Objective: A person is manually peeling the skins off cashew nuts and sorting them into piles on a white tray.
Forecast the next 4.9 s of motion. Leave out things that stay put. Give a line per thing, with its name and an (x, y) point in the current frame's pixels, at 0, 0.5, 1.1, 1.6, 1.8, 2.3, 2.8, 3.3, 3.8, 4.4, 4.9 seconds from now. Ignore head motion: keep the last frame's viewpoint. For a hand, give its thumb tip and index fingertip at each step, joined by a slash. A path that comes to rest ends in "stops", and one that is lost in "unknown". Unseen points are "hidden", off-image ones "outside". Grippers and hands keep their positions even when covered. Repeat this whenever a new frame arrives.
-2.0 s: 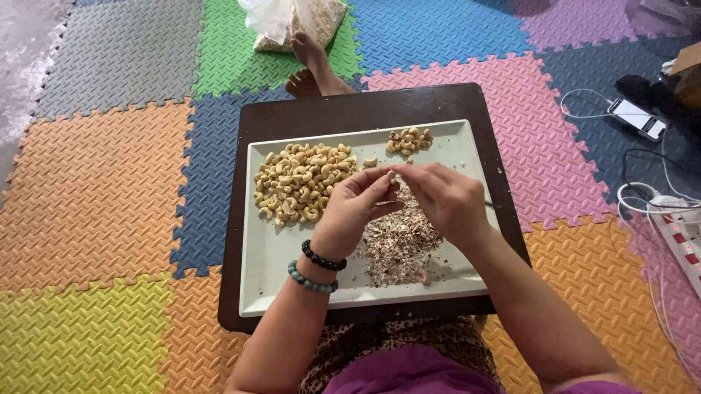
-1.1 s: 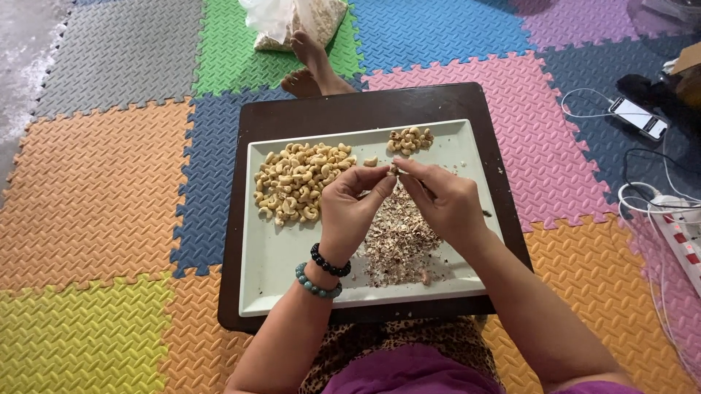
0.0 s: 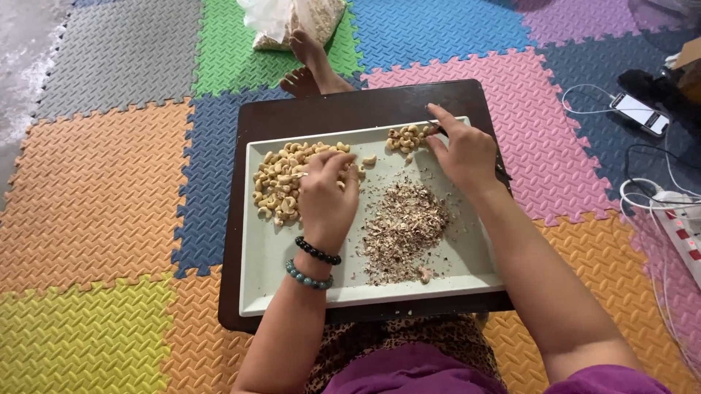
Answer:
small black-handled knife: (445, 132) (451, 161) (429, 162) (422, 182) stops
left hand: (352, 168)/(355, 158) (373, 178)/(378, 168) (385, 173)/(385, 161) (386, 175)/(383, 162) (386, 176)/(384, 165) (387, 176)/(384, 168) (387, 177)/(383, 169) (385, 177)/(383, 168) (380, 174)/(386, 165) (385, 174)/(385, 168) (377, 169)/(383, 166)
right hand: (432, 141)/(430, 105) (413, 162)/(397, 133) (411, 157)/(404, 132) (396, 177)/(390, 157) (396, 176)/(389, 159) (400, 171)/(391, 159) (400, 178)/(390, 160) (403, 172)/(391, 164) (402, 176)/(392, 159) (397, 175)/(388, 160) (395, 176)/(388, 158)

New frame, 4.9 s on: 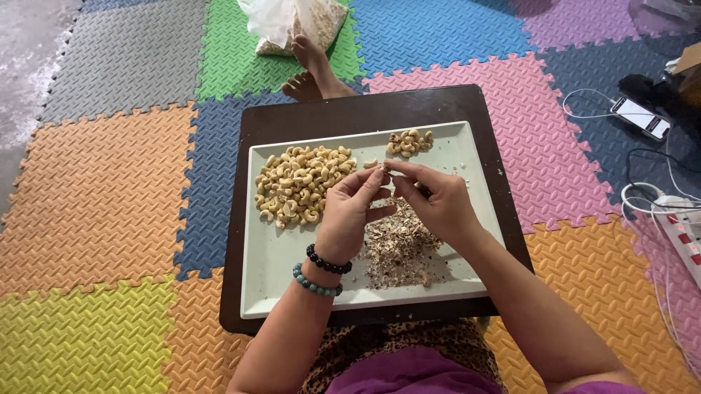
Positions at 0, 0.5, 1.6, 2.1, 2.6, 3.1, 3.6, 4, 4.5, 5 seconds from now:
small black-handled knife: (423, 189) (423, 189) (465, 152) (429, 172) (426, 189) stops
right hand: (395, 179)/(388, 161) (399, 173)/(390, 162) (441, 147)/(425, 117) (391, 182)/(397, 131) (397, 179)/(391, 160) (397, 172)/(390, 162) (396, 173)/(390, 160) (399, 171)/(394, 155) (396, 168)/(392, 157) (397, 179)/(393, 157)

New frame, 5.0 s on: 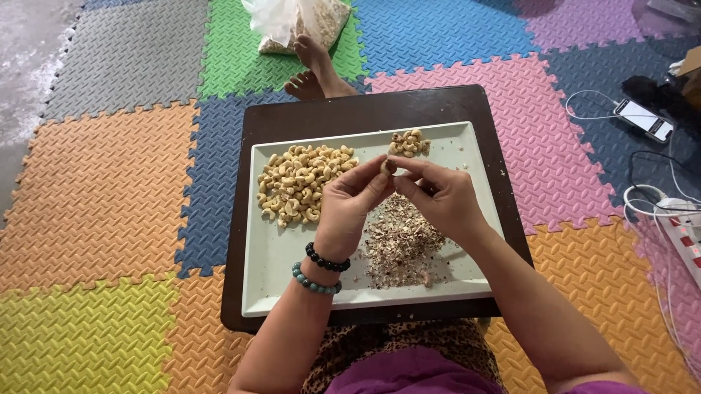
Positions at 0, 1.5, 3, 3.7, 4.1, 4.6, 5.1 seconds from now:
left hand: (386, 176)/(383, 157) (387, 180)/(384, 163) (388, 179)/(384, 160) (383, 176)/(382, 157) (382, 177)/(383, 157) (385, 179)/(384, 162) (370, 168)/(379, 161)

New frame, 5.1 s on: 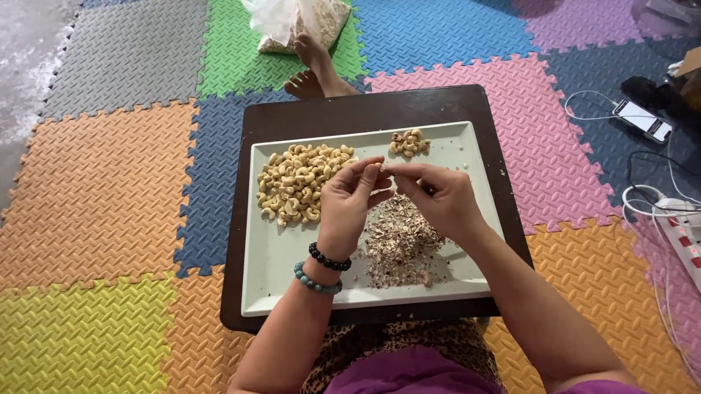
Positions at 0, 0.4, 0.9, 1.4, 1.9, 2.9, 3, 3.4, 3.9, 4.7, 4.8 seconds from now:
left hand: (369, 167)/(379, 160) (369, 166)/(382, 167) (368, 168)/(382, 171) (369, 168)/(383, 172) (371, 168)/(385, 174) (371, 166)/(380, 159) (379, 172)/(382, 161) (388, 176)/(384, 159) (387, 181)/(383, 163) (381, 175)/(380, 155) (381, 176)/(379, 155)

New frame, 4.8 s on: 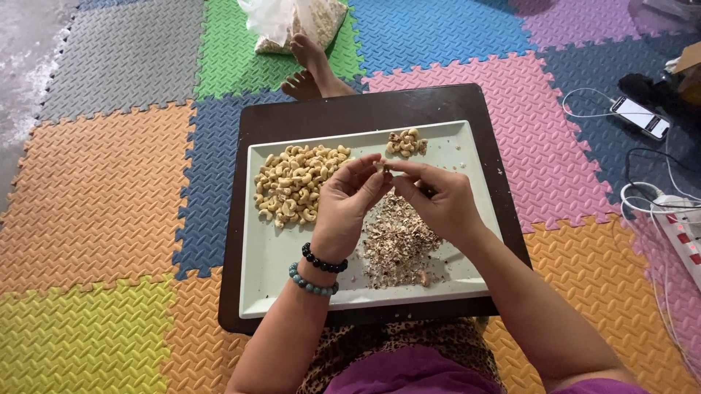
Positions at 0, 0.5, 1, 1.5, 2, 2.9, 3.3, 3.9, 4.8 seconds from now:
cashew nut: (381, 166) (384, 169) (390, 172) (393, 175) (381, 168) (387, 171) (386, 170) (390, 174) (377, 170)
left hand: (380, 176)/(377, 155) (384, 179)/(380, 161) (383, 180)/(386, 160) (383, 182)/(389, 163) (379, 176)/(379, 158) (382, 180)/(383, 159) (382, 178)/(384, 159) (385, 180)/(387, 162) (382, 179)/(375, 166)
right hand: (394, 179)/(389, 163) (393, 175)/(390, 165) (395, 176)/(394, 166) (406, 168)/(402, 162) (395, 179)/(392, 161) stops

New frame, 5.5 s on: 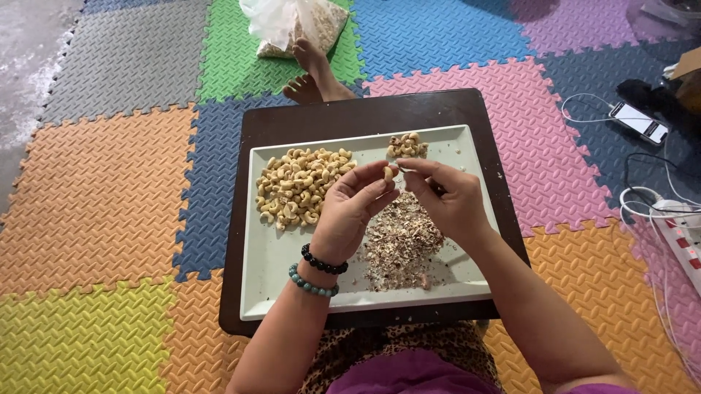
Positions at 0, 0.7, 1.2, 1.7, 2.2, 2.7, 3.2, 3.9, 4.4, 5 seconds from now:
small black-handled knife: (433, 184) (441, 143) (435, 162) (431, 186) (427, 189) (444, 193) (424, 192) (433, 197) (424, 191) (431, 198)
cashew nut: (388, 173) (330, 167) hidden hidden hidden hidden hidden hidden hidden hidden
cashew nut: hidden hidden (413, 163) (384, 171) (390, 175) stops
left hand: (384, 182)/(384, 162) (327, 174)/(332, 152) (393, 188)/(391, 167) (377, 174)/(380, 160) (388, 184)/(386, 164) (386, 186)/(383, 170) (388, 187)/(383, 168) (389, 187)/(381, 172) stops
right hand: (407, 174)/(402, 161) (427, 149)/(426, 104) (411, 167)/(425, 121) (403, 181)/(396, 158) (398, 187)/(393, 165) (401, 180)/(391, 169) (397, 188)/(390, 163) (397, 182)/(388, 170) (398, 187)/(391, 166) (401, 177)/(394, 168)

